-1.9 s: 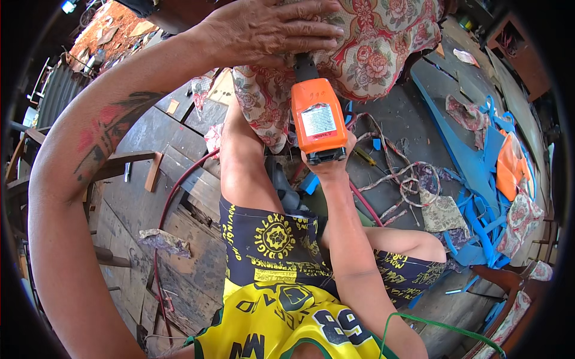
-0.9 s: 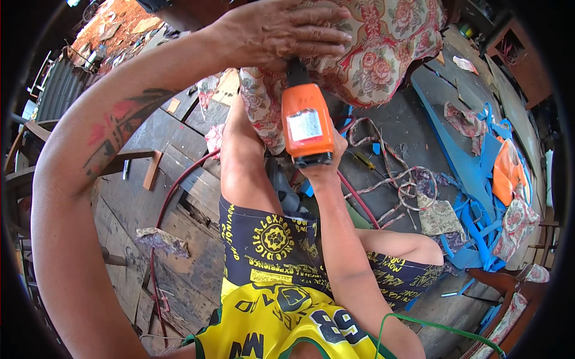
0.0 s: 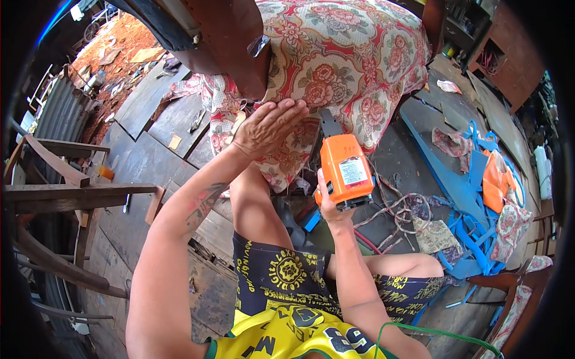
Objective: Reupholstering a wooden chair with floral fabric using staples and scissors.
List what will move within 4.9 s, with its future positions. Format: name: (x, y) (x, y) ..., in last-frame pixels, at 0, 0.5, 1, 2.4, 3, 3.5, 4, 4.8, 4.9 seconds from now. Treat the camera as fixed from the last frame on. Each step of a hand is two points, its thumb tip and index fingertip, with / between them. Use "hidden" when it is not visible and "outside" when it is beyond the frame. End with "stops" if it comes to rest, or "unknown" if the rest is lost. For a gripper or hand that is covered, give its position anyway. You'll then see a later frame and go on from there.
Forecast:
orange pneumatic staple gun: (344, 165) (320, 165) (306, 164) (305, 162) (402, 179) (403, 202) (343, 203) stops
left hand: (291, 127)/(305, 107) (284, 141)/(293, 123) (280, 142)/(289, 125) (272, 135)/(270, 122) (267, 121)/(269, 118) (266, 119)/(276, 120) (274, 119)/(271, 113) (300, 122)/(289, 115) (297, 119)/(289, 113)
right hand: (317, 174)/(319, 171) (299, 178)/(304, 171) (284, 176)/(291, 167) (287, 177)/(294, 168) (421, 172)/(416, 168) (418, 199)/(408, 199) (349, 139)/(350, 132) (295, 150)/(297, 139) (296, 150)/(297, 139)

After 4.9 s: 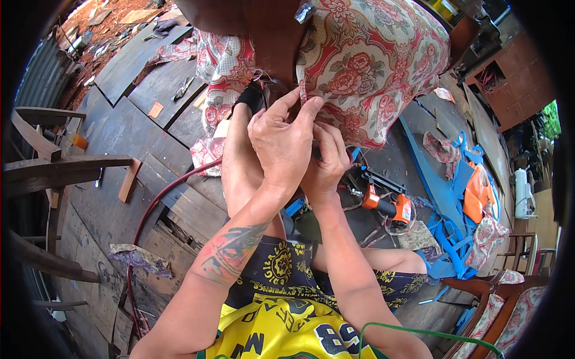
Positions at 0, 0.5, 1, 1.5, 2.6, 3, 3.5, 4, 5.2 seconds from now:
red and cream floral upholstery fabric: (353, 74) (356, 73) (357, 63) (356, 62) (357, 40) (353, 34) (358, 28) (364, 28) (363, 29)
left hand: (315, 102)/(305, 94) (304, 95)/(304, 93) (300, 93)/(298, 88) (297, 90)/(300, 92) (305, 100)/(302, 98) (312, 87)/(307, 82) (322, 82)/(313, 76) (309, 76)/(312, 82) (316, 84)/(308, 72)
right hand: (304, 135)/(309, 124) (315, 138)/(320, 132) (322, 84)/(320, 73) (318, 83)/(316, 71) (328, 77)/(315, 66) (335, 71)/(317, 57) (332, 72)/(315, 59) (316, 66)/(322, 57) (337, 65)/(319, 55)

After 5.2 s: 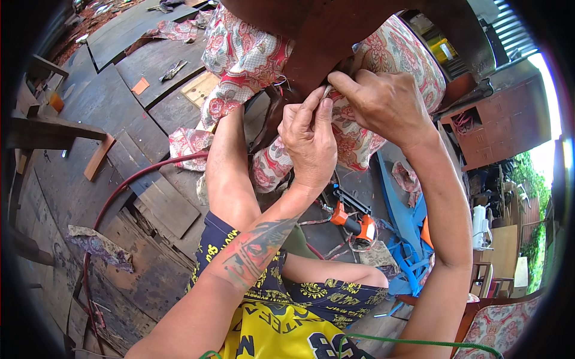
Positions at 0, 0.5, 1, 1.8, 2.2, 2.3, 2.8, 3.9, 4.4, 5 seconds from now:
left hand: (328, 103)/(323, 90) (324, 96)/(321, 96) (317, 94)/(312, 107) (313, 97)/(305, 105) (318, 104)/(313, 99) (324, 108)/(317, 98) (330, 96)/(326, 90) (334, 89)/(330, 89) (328, 89)/(326, 92) (328, 91)/(326, 94)
right hand: (352, 91)/(341, 78) (349, 89)/(342, 78) (346, 91)/(347, 82) (332, 89)/(335, 75) (337, 85)/(344, 74) (346, 86)/(349, 76) (354, 85)/(352, 78) (350, 86)/(349, 79) (350, 86)/(349, 79) (350, 95)/(345, 82)

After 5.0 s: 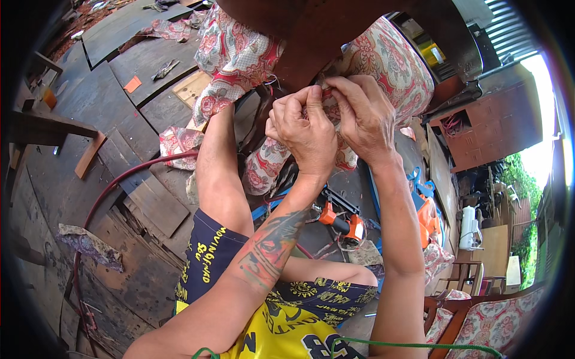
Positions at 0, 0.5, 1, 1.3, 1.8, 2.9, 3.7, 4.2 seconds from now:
red and cream floral upholstery fabric: (382, 72) (382, 73) (382, 73) (378, 71) (377, 73) (372, 76) (367, 76) (367, 77)
left hand: (318, 91)/(315, 94) (316, 89)/(314, 90) (317, 90)/(314, 92) (313, 90)/(309, 93) (310, 96)/(306, 99) (307, 107)/(302, 109) (301, 107)/(303, 110) (302, 103)/(301, 106)
right hand: (339, 94)/(335, 81) (331, 94)/(329, 83) (340, 103)/(330, 83) (338, 104)/(327, 84) (338, 103)/(325, 83) (332, 106)/(319, 88) (320, 102)/(318, 88) (316, 97)/(320, 91)

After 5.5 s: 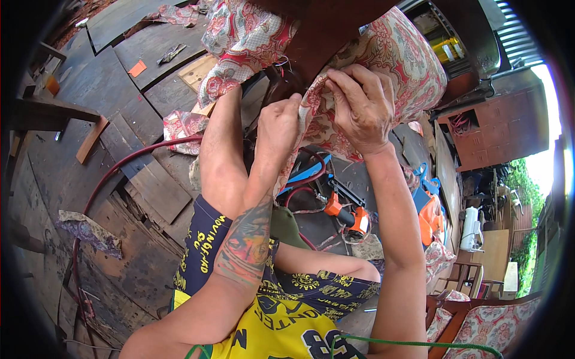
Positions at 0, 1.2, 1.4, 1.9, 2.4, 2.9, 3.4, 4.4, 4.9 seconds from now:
red and cream floral upholstery fabric: (382, 66) (370, 81) (368, 83) (366, 84) (365, 85) (366, 87) (368, 86) (365, 88) (374, 64)
left hand: (295, 95)/(305, 110) (297, 91)/(300, 92) (299, 92)/(303, 90) (308, 92)/(310, 92) (301, 88)/(301, 92) (316, 93)/(306, 100) (313, 102)/(317, 90) (312, 94)/(310, 90) (313, 96)/(315, 79)
right hand: (336, 85)/(333, 73) (310, 106)/(321, 108) (315, 106)/(323, 108) (319, 107)/(324, 103) (315, 102)/(320, 105) (321, 104)/(326, 108) (319, 109)/(325, 108) (328, 115)/(331, 109) (351, 80)/(342, 71)

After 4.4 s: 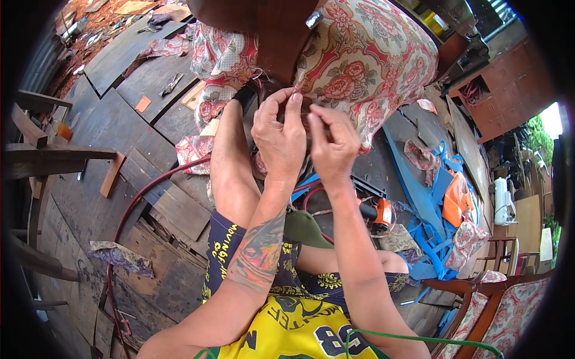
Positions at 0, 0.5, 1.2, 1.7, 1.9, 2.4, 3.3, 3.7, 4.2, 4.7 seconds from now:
red and cream floral upholstery fabric: (350, 79) (351, 53) (357, 54) (352, 69) (352, 86) (324, 113) stops
left hand: (297, 98)/(296, 94) (299, 99)/(295, 84) (300, 98)/(296, 85) (289, 107)/(298, 105) (293, 101)/(299, 106) (257, 95)/(268, 91) (240, 99)/(252, 93) (263, 116)/(274, 119) (386, 227)/(379, 227) (212, 116)/(211, 119)
right hand: (318, 114)/(318, 108) (328, 75)/(316, 69) (322, 86)/(321, 78) (329, 93)/(331, 84) (367, 127)/(366, 128) (395, 178)/(393, 178) (432, 222)/(441, 218) (371, 284)/(378, 270) (400, 304)/(408, 299) (334, 284)/(342, 273)

